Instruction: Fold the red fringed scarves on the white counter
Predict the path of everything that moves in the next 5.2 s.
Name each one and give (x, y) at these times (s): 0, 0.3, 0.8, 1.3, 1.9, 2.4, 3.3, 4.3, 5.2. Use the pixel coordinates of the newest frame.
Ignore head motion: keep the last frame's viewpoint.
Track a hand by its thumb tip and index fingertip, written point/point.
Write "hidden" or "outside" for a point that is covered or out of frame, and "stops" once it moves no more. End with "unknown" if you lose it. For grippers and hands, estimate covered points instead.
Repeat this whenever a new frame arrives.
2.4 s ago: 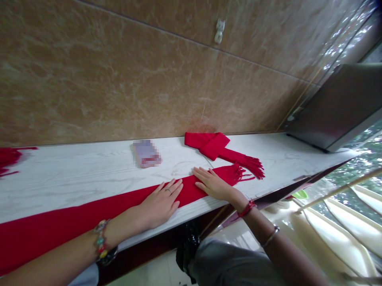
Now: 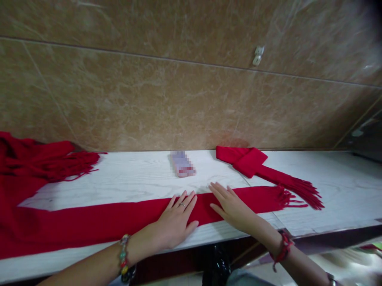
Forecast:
long red fringed scarf: (146, 213) (146, 213) (146, 213) (146, 213) (146, 213) (146, 213) (146, 213) (114, 224) (150, 209)
left hand: (197, 223)/(197, 200) (196, 224)/(196, 201) (196, 223)/(195, 201) (184, 225)/(184, 202) (181, 221)/(180, 199) (167, 229)/(167, 200) (120, 225)/(128, 207) (57, 243)/(80, 238) (113, 236)/(125, 216)
right hand: (212, 205)/(208, 189) (215, 206)/(207, 191) (237, 193)/(231, 180) (238, 199)/(231, 187) (191, 217)/(184, 199) (179, 219)/(173, 200) (139, 231)/(135, 210) (124, 236)/(116, 232) (147, 237)/(147, 207)

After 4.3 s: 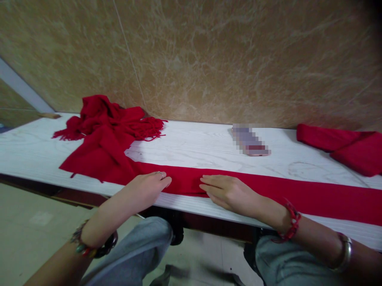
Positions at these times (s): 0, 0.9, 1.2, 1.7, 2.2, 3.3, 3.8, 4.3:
long red fringed scarf: (185, 181) (204, 176) (204, 176) (204, 176) (204, 176) (194, 170) (189, 170) (196, 170)
left hand: (156, 184)/(167, 184) (196, 192)/(198, 177) (218, 178)/(210, 167) (275, 193)/(279, 187) (282, 196)/(295, 192) (221, 188)/(239, 183) (228, 180)/(234, 181) (263, 185)/(261, 181)
right hand: (209, 195)/(197, 189) (230, 203)/(222, 175) (285, 201)/(274, 176) (380, 200)/(372, 182) (339, 200)/(322, 177) (284, 205)/(264, 190) (282, 197)/(262, 184) (328, 201)/(321, 205)

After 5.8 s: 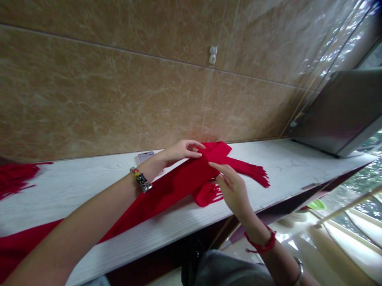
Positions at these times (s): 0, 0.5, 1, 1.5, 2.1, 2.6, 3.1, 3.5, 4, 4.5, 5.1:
long red fringed scarf: (152, 200) (156, 211) (139, 205) (125, 210) (116, 215) (120, 212) stops
left hand: (202, 157)/(205, 151) (212, 180)/(214, 174) (203, 210)/(205, 190) (182, 197)/(184, 184) (164, 218)/(178, 207) (174, 219)/(176, 211) (180, 204)/(186, 206) (181, 194)/(186, 192) (181, 197)/(183, 199) (179, 205)/(194, 199) (188, 216)/(194, 199)
right hand: (217, 177)/(207, 164) (226, 191)/(212, 181) (229, 191)/(212, 184) (204, 192)/(197, 183) (197, 206)/(188, 195) (206, 194)/(200, 193) (206, 199)/(200, 194) (200, 197)/(196, 191) (210, 193)/(205, 193) (215, 195)/(207, 194) (197, 190)/(192, 179)

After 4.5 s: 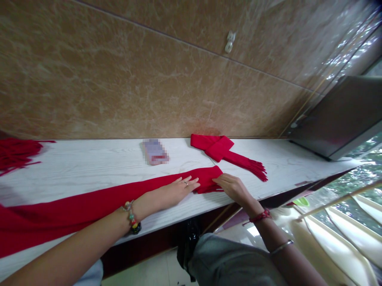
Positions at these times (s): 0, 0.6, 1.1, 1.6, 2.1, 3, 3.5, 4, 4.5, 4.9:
long red fringed scarf: (131, 191) (131, 192) (116, 195) (102, 199) (114, 200) (118, 199) (115, 198) (108, 200) stops
left hand: (185, 190)/(199, 186) (193, 200)/(199, 186) (158, 200)/(168, 187) (142, 193)/(163, 190) (164, 203)/(170, 196) (169, 193)/(170, 195) (160, 197)/(166, 197) (149, 195)/(154, 198) (155, 196)/(158, 197) (156, 195)/(159, 197)
right hand: (218, 184)/(210, 182) (201, 178)/(197, 168) (190, 185)/(183, 172) (194, 193)/(184, 187) (194, 187)/(189, 186) (197, 187)/(192, 186) (190, 191)/(185, 191) (179, 192)/(178, 194) (175, 192)/(171, 191) (175, 192)/(171, 194)

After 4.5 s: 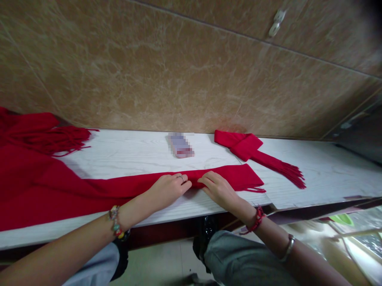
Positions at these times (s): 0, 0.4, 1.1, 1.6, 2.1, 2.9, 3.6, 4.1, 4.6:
long red fringed scarf: (142, 184) (144, 183) (138, 181) (135, 183) (131, 184) (131, 184) (139, 192) stops
left hand: (183, 186)/(186, 187) (185, 185)/(186, 187) (184, 189)/(185, 185) (177, 195)/(187, 184) (164, 194)/(176, 181) (173, 190)/(175, 173) (165, 178)/(167, 175) (172, 178)/(174, 172) (171, 175)/(172, 175)
right hand: (202, 185)/(198, 184) (203, 185)/(198, 186) (207, 193)/(199, 192) (202, 194)/(195, 187) (191, 189)/(187, 174) (247, 173)/(242, 163) (185, 198)/(176, 196) (186, 197)/(180, 199) (187, 192)/(185, 194)

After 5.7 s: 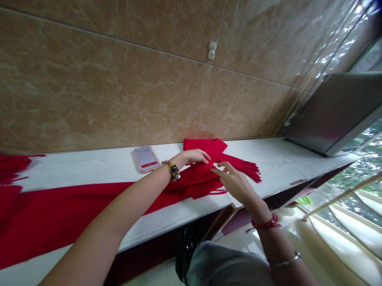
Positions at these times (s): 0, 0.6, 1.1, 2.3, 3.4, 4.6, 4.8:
long red fringed scarf: (116, 195) (122, 193) (114, 196) (118, 204) (119, 210) (113, 203) (115, 207)
left hand: (207, 163)/(211, 161) (167, 191)/(174, 188) (154, 188)/(168, 184) (170, 195)/(175, 186) (181, 190)/(190, 183) (184, 193)/(184, 167) (188, 200)/(187, 172)
right hand: (222, 175)/(211, 171) (219, 178)/(210, 174) (217, 181)/(209, 178) (204, 182)/(198, 178) (220, 179)/(207, 171) (212, 172)/(208, 165) (210, 174)/(206, 166)

